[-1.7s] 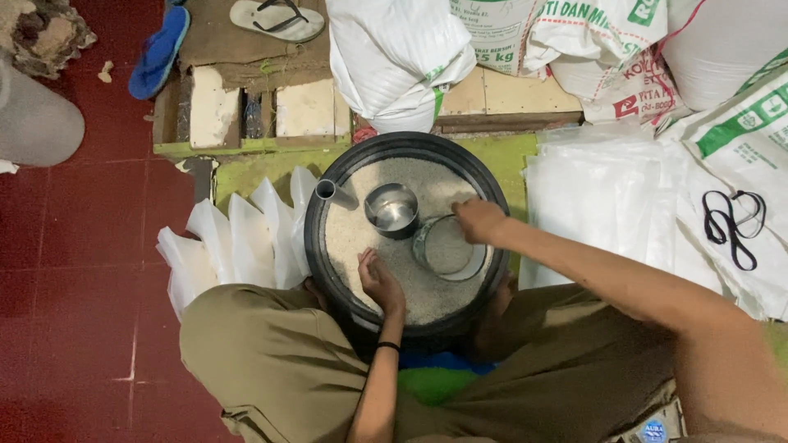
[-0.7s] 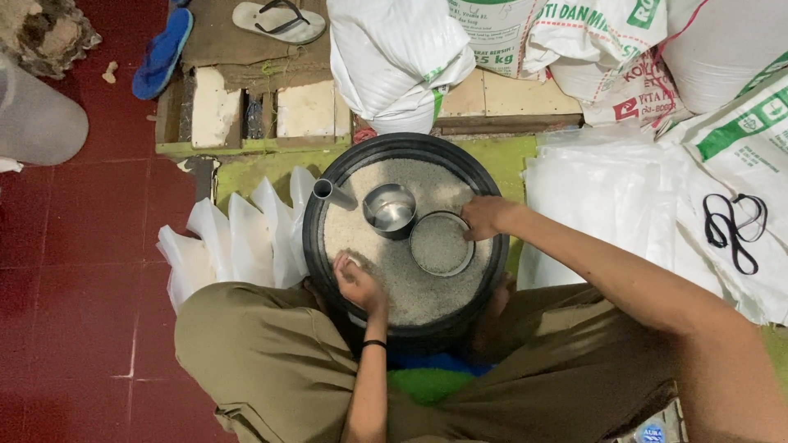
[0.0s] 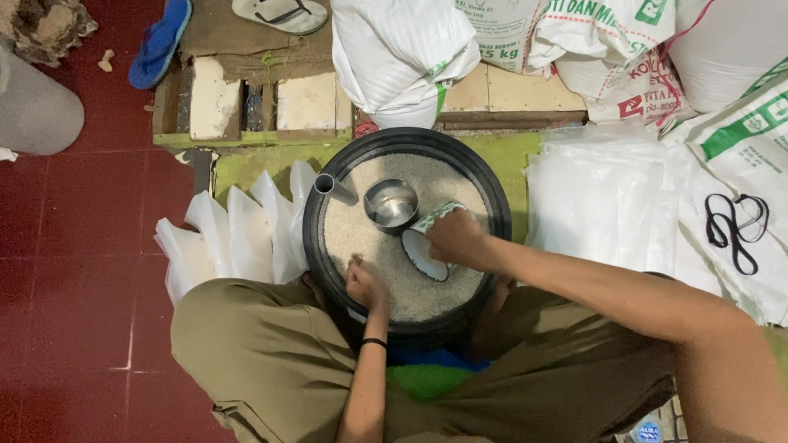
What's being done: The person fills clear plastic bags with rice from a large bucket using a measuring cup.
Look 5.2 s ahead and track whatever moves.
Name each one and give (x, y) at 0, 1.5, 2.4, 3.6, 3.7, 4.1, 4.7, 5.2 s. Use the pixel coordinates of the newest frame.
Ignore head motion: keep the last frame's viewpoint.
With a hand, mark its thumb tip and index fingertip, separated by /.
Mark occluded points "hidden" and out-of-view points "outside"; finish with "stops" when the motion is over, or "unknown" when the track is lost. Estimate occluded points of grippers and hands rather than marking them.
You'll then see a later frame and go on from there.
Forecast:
green patterned mug: (433, 241) (429, 244) (412, 255) (453, 236) (461, 238) (439, 239) (433, 245) (439, 237)
left hand: (351, 260)/(361, 255) (370, 257)/(374, 256) (372, 256)/(378, 240) (443, 255)/(422, 225) (454, 260)/(435, 226) (399, 246)/(402, 233) (377, 249)/(390, 244) (374, 249)/(385, 244)
right hand: (439, 248)/(451, 247) (402, 271)/(429, 261) (415, 255)/(444, 251) (477, 224)/(470, 212) (480, 224)/(475, 211) (465, 233)/(472, 233) stops

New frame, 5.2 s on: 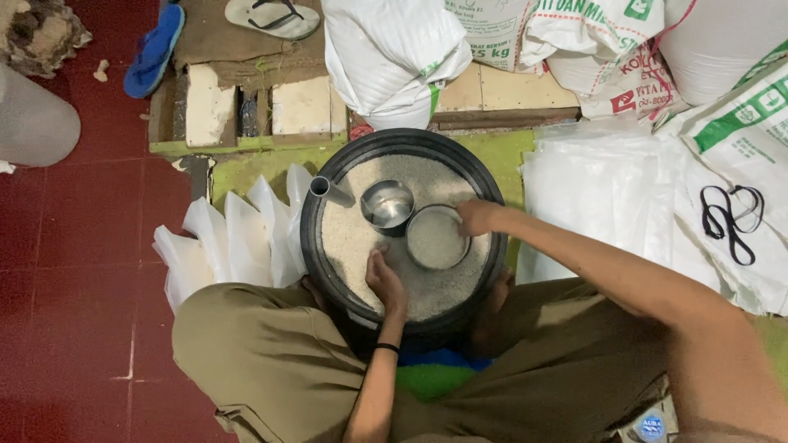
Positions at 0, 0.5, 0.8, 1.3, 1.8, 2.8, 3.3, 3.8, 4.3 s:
green patterned mug: (438, 237) (435, 241) (427, 243) (439, 232) (440, 239) (401, 266) (424, 248) (437, 241) (436, 241)
left hand: (373, 250)/(384, 246) (364, 258)/(370, 255) (363, 260)/(357, 255) (375, 269)/(368, 267) (377, 276)/(378, 276) (357, 262)/(362, 261) (437, 251)/(412, 226) (410, 247)/(400, 231) (395, 243)/(402, 231)
right hand: (460, 232)/(466, 234) (456, 235)/(479, 244) (443, 234)/(469, 240) (441, 256)/(450, 243) (430, 271)/(437, 263) (404, 262)/(425, 258) (433, 241)/(455, 238) (458, 227)/(471, 225) (461, 232)/(469, 232)

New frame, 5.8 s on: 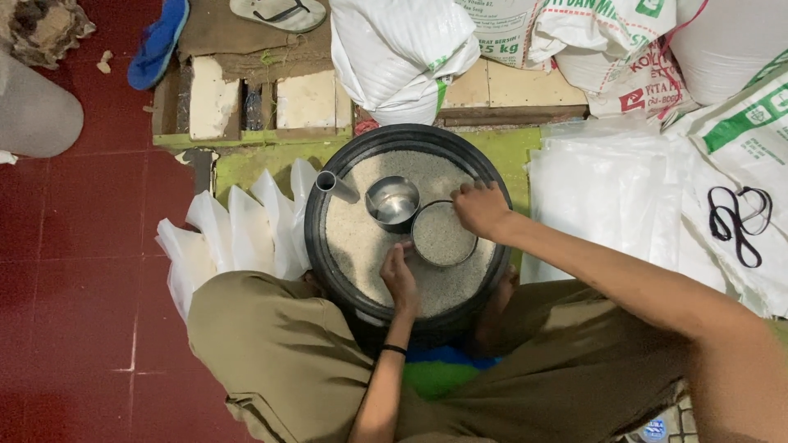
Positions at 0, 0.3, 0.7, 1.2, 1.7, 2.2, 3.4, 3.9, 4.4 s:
left hand: (395, 243)/(408, 241) (391, 245)/(396, 246) (376, 263)/(381, 260) (371, 270)/(385, 271) (362, 269)/(376, 262) (380, 248)/(390, 262) (415, 208)/(439, 224) (442, 213)/(466, 210) (461, 210)/(454, 187)
right hand: (461, 207)/(460, 200) (435, 296)/(432, 297) (409, 278)/(401, 266) (421, 259)/(420, 261) (415, 251)/(417, 256) (441, 231)/(438, 238) (483, 205)/(469, 220) (486, 195)/(472, 210) (475, 198)/(463, 210)

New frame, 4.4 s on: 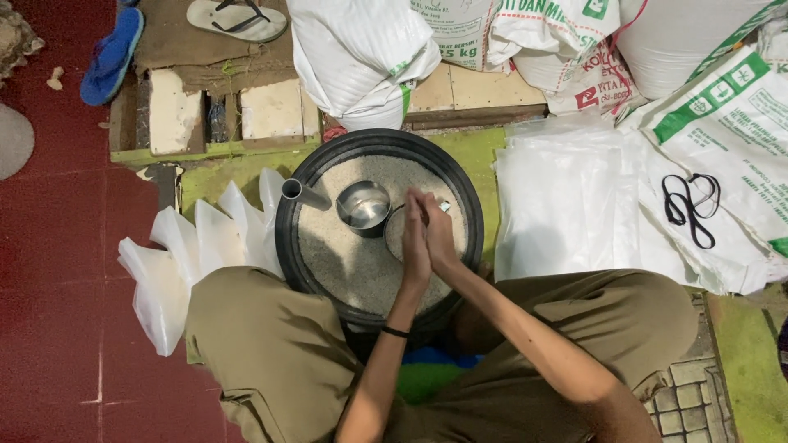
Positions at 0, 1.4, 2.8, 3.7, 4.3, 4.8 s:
green patterned mug: (411, 231) (413, 235) (414, 247) (414, 248) (420, 233) (415, 213)
steel measuring cup: (363, 208) (363, 208) (363, 208) (363, 208) (366, 218) (372, 238)
left hand: (421, 210)/(415, 189) (384, 221)/(373, 239) (354, 269)/(346, 248) (356, 264)/(352, 251) (359, 245)/(364, 250) (373, 271)/(374, 278)
right hand: (437, 198)/(427, 211) (428, 211)/(434, 208) (442, 247)/(448, 250) (442, 242)/(451, 267) (448, 235)/(463, 248) (443, 211)/(466, 226)

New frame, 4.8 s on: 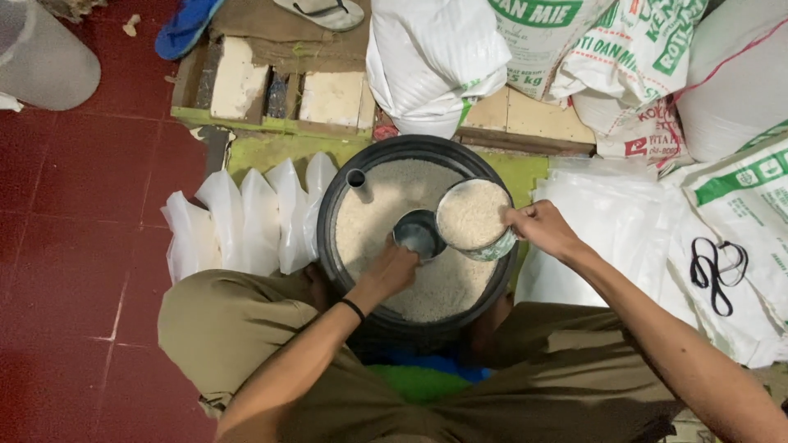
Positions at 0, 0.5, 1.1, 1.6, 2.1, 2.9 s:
left hand: (413, 268)/(412, 275) (417, 279)/(412, 288) (408, 162)/(408, 170) (395, 167)/(378, 183) (405, 193)/(386, 185) (390, 195)/(378, 181)
right hand: (503, 222)/(524, 241) (483, 223)/(517, 231) stops

